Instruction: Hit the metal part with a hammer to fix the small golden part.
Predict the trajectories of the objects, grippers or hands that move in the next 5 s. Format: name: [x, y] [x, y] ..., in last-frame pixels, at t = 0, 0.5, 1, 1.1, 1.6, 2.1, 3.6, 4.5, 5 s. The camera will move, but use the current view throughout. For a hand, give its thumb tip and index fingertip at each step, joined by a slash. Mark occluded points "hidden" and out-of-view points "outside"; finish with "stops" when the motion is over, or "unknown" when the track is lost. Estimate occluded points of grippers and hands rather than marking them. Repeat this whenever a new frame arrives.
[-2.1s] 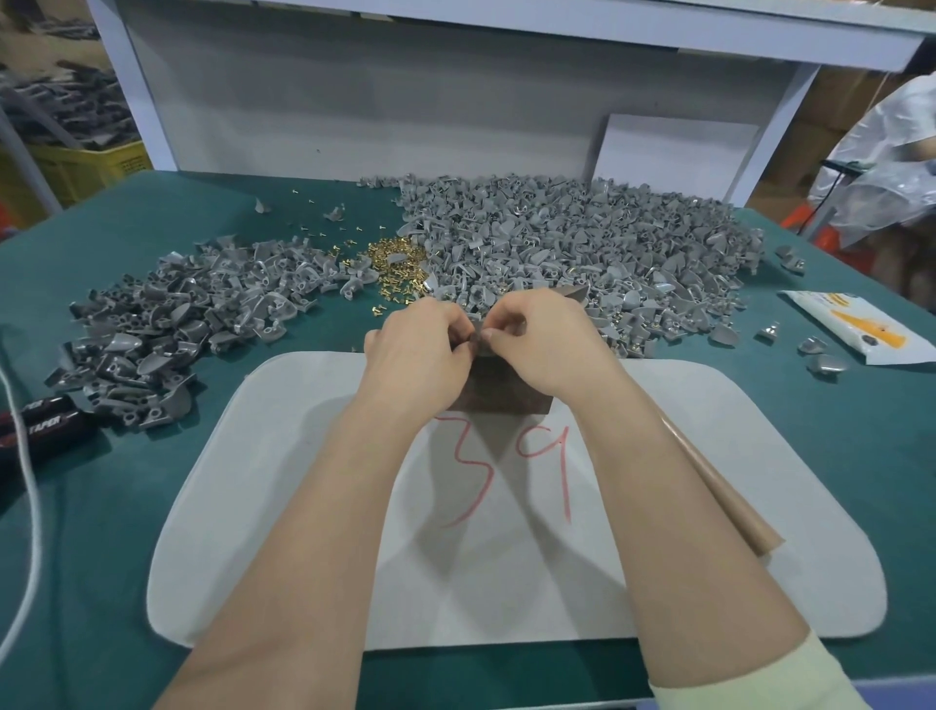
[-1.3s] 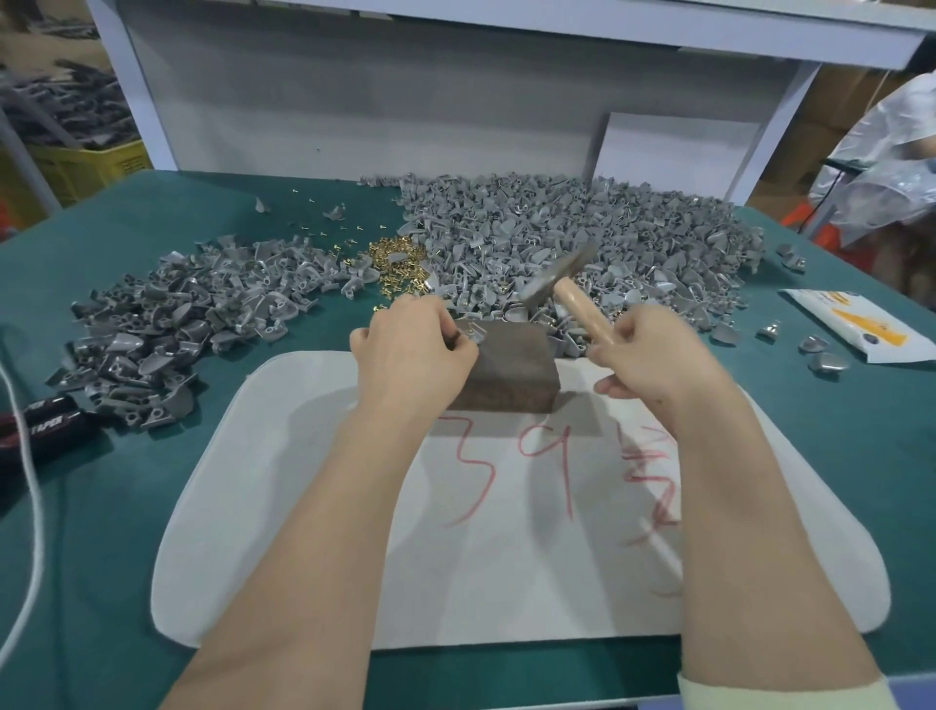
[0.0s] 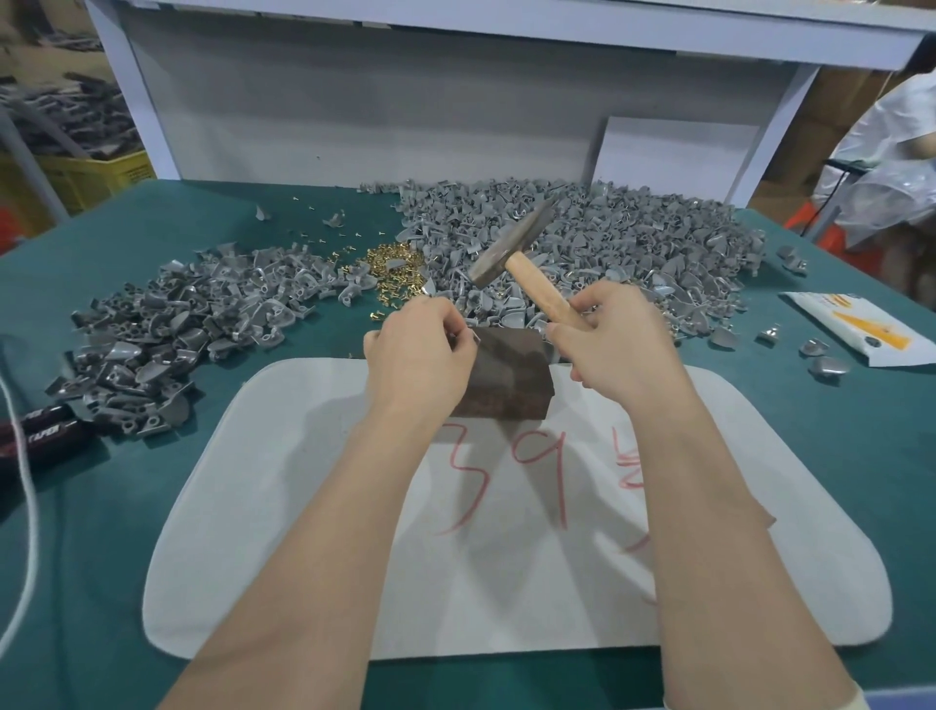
wooden-handled hammer: [550, 296] [541, 300] [548, 291] [548, 288] [542, 281] [524, 317] [540, 297] stops
small grey metal part: [469, 334] [464, 334] [464, 337] [465, 336] [444, 334] [448, 334] stops
left hand: [462, 324]/[464, 336] [462, 326]/[465, 336] [467, 334]/[457, 323] [462, 337]/[459, 332] [443, 327]/[441, 335] [443, 326]/[438, 335] [449, 323]/[455, 325] [445, 324]/[459, 327] [454, 325]/[459, 325]
right hand: [551, 323]/[557, 319] [545, 320]/[557, 318] [554, 309]/[554, 304] [554, 309]/[559, 302] [558, 301]/[535, 253] [541, 331]/[508, 287] [556, 319]/[536, 279] [556, 317]/[543, 284] [560, 315]/[547, 286]

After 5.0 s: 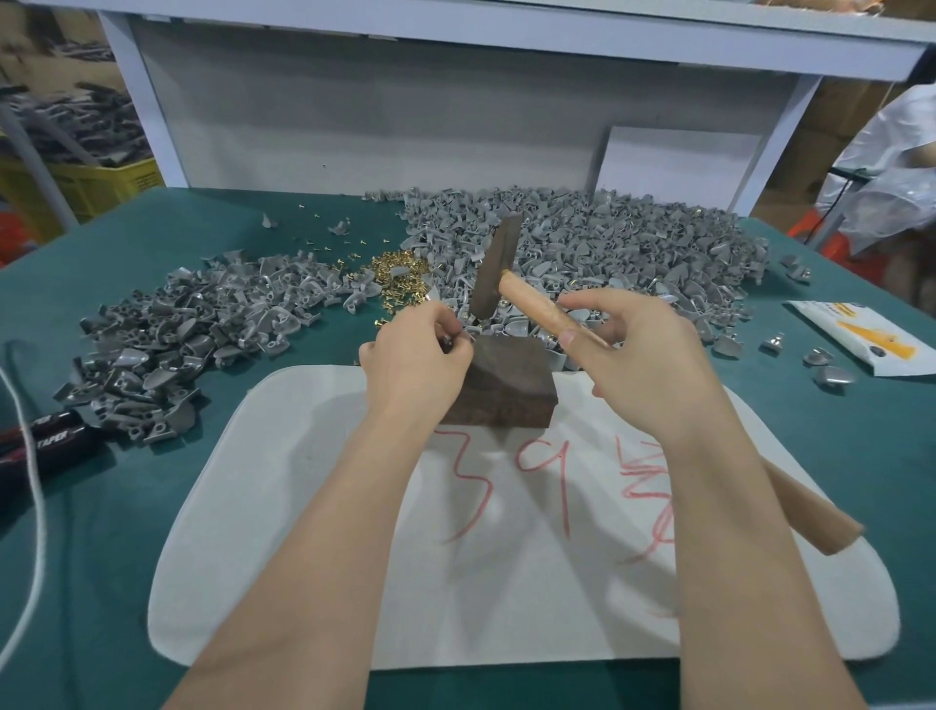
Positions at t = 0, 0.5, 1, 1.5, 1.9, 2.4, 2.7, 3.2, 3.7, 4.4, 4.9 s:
wooden-handled hammer: [547, 313] [546, 314] [540, 306] [538, 309] [535, 303] [526, 327] [550, 293] [550, 300] [549, 304] [538, 320] [532, 315]
left hand: [458, 334]/[463, 333] [464, 336]/[457, 323] [450, 339]/[450, 342] [450, 336]/[449, 343] [448, 337]/[447, 347] [446, 340]/[447, 346] [450, 340]/[448, 344] [452, 332]/[465, 340] [459, 336]/[465, 342] [447, 342]/[453, 346] [447, 341]/[452, 350]
right hand: [563, 324]/[550, 295] [561, 324]/[555, 296] [556, 324]/[541, 292] [552, 326]/[537, 288] [553, 325]/[528, 278] [542, 337]/[510, 294] [563, 309]/[541, 263] [564, 318]/[548, 279] [563, 320]/[546, 282] [553, 332]/[527, 293] [550, 327]/[521, 287]

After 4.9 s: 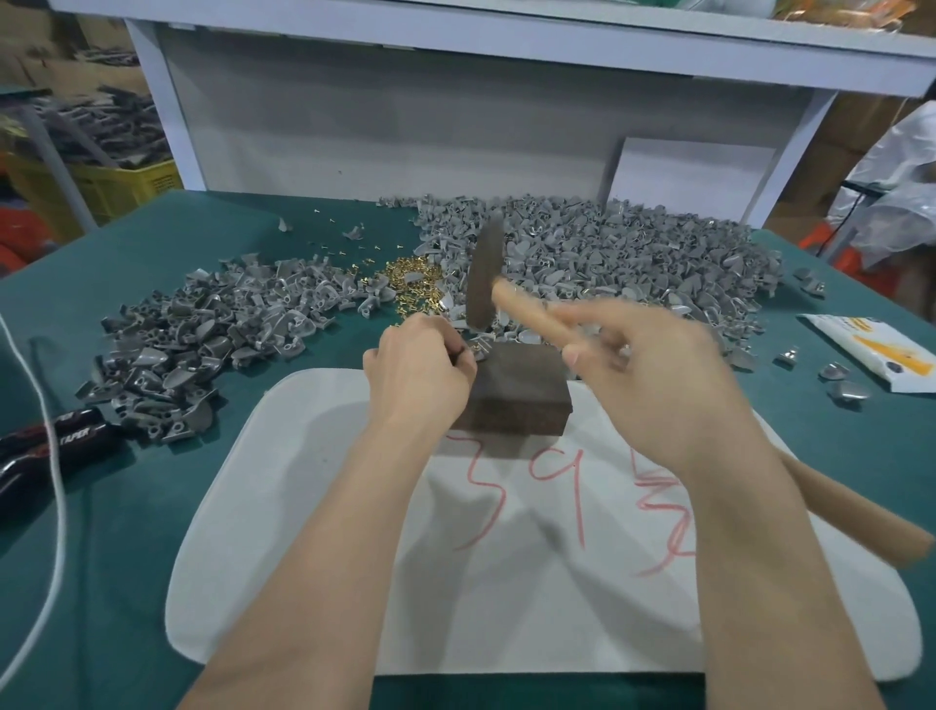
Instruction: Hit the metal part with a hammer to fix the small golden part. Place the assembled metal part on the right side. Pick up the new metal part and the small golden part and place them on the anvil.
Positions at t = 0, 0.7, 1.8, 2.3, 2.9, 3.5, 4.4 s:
wooden-handled hammer: [550, 324] [587, 300] [654, 448] stops
small grey metal part: hidden hidden hidden hidden [377, 288] [348, 294] [498, 324]
left hand: [462, 347]/[467, 357] [460, 349]/[468, 354] [354, 285]/[354, 271] [306, 298]/[302, 287] [378, 288]/[377, 281] [347, 305]/[340, 289] [493, 321]/[491, 325]
right hand: [568, 336]/[539, 296] [599, 315]/[583, 284] [476, 277]/[470, 253] [380, 315]/[368, 303] [372, 274]/[374, 277] [396, 331]/[403, 324] [513, 282]/[516, 293]

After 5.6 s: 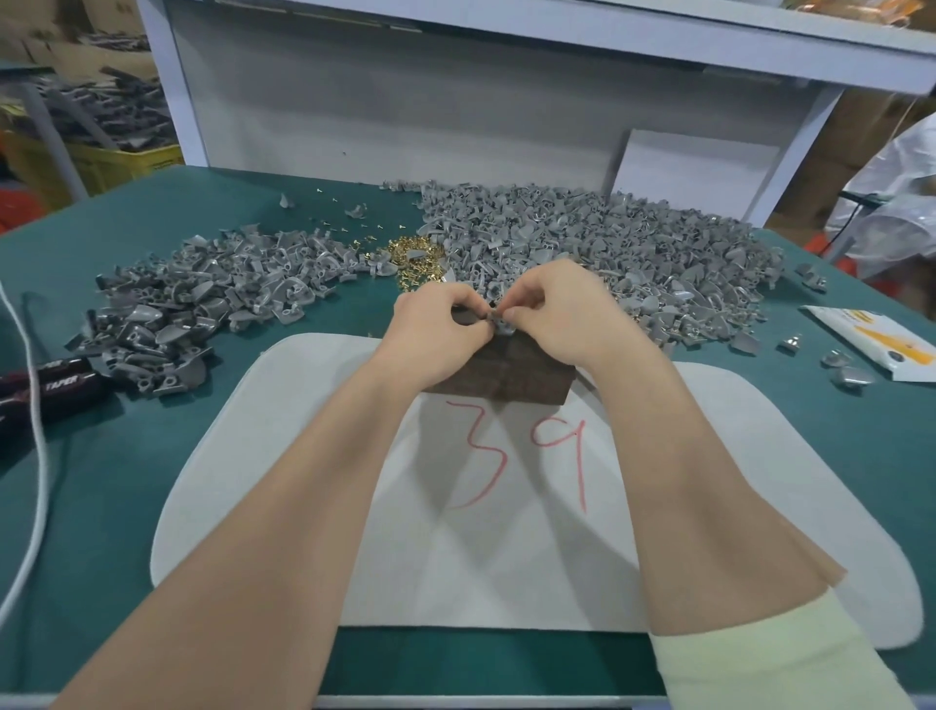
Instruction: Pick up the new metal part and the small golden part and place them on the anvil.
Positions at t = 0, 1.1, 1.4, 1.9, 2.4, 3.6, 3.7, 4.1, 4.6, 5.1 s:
small grey metal part: [499, 325] [487, 315] [487, 309] [503, 321] [497, 320] stops
left hand: [491, 320]/[493, 321] [449, 274]/[456, 275] [461, 286]/[466, 285] [498, 322]/[499, 318] [496, 321]/[501, 320] stops
right hand: [503, 309]/[490, 313] [495, 307]/[494, 299] [499, 299]/[488, 304] [517, 302]/[494, 291] [515, 305]/[489, 295] [504, 309]/[503, 312] [505, 306]/[500, 310] [510, 302]/[498, 304] [502, 305]/[498, 318] [502, 299]/[498, 303]

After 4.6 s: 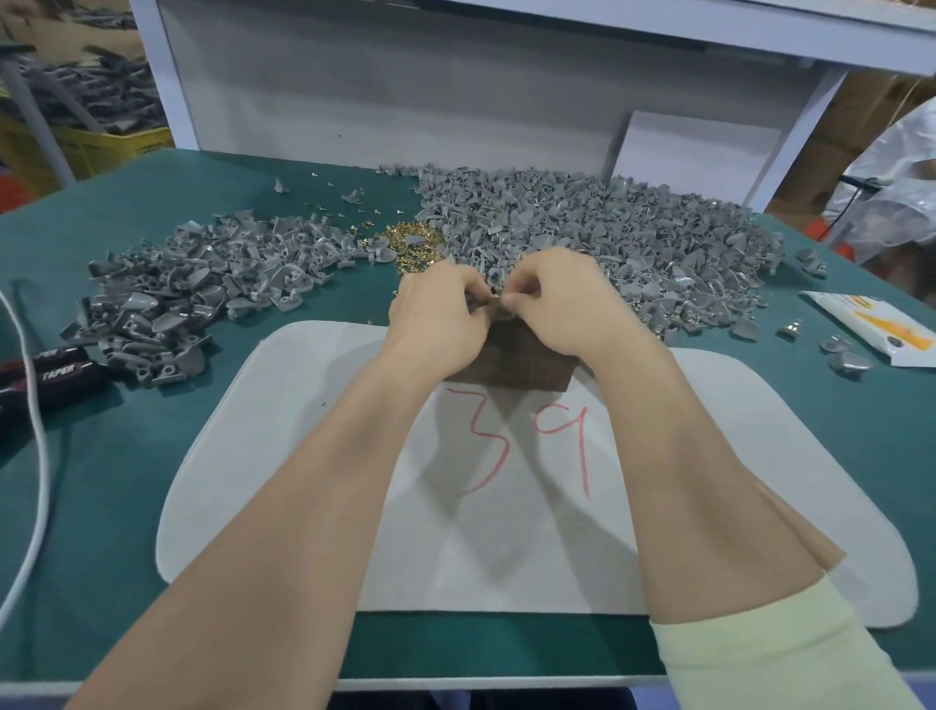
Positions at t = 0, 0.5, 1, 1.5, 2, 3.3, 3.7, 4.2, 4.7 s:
wooden-handled hammer: [797, 524] [797, 524] [797, 524] [797, 524] [797, 524] [637, 403] [822, 581] stops
right hand: [504, 292]/[499, 305] [504, 285]/[500, 289] [501, 288]/[497, 293] [502, 289]/[503, 292] [565, 272]/[551, 272] [581, 367]/[593, 368] [504, 293]/[496, 296] [500, 296]/[500, 302] [507, 292]/[504, 286]

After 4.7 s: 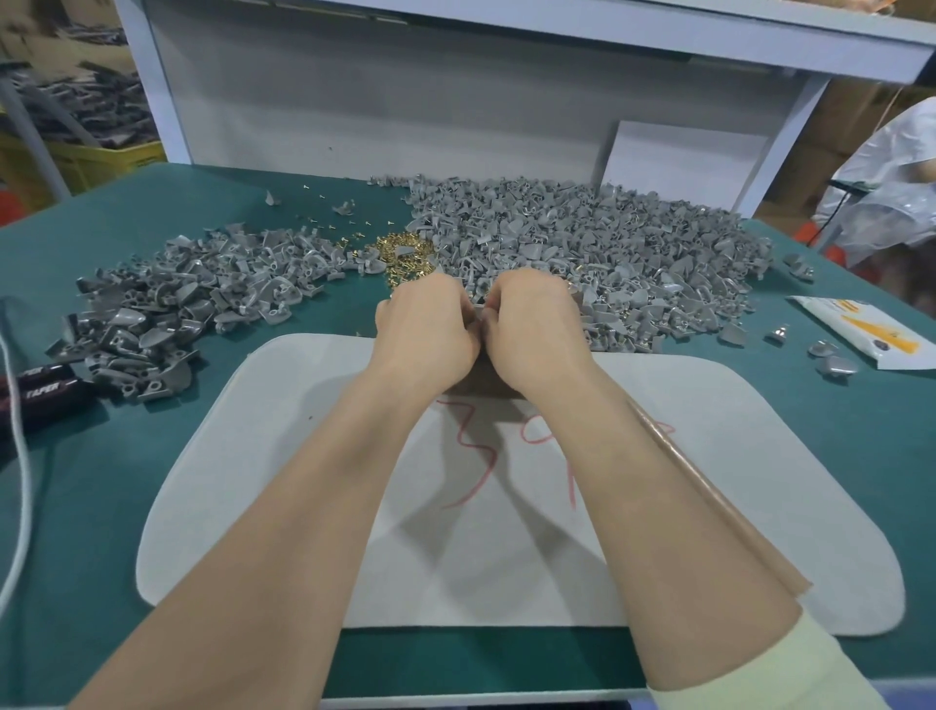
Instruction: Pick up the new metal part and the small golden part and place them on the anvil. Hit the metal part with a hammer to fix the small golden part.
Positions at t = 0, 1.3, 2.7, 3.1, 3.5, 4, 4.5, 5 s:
wooden-handled hammer: [695, 476] [585, 311] [532, 287] [541, 286] [534, 276] [523, 260] [512, 284] [529, 265]
left hand: [470, 317]/[474, 325] [462, 317]/[465, 330] [467, 302]/[470, 315] [476, 313]/[469, 302] [452, 315]/[456, 319] [450, 309]/[444, 319] stops
right hand: [493, 303]/[491, 297] [580, 331]/[589, 336] [542, 299]/[518, 251] [550, 294]/[525, 258] [545, 278]/[520, 245] [529, 265]/[501, 222] [526, 281]/[499, 242] [538, 271]/[501, 222]

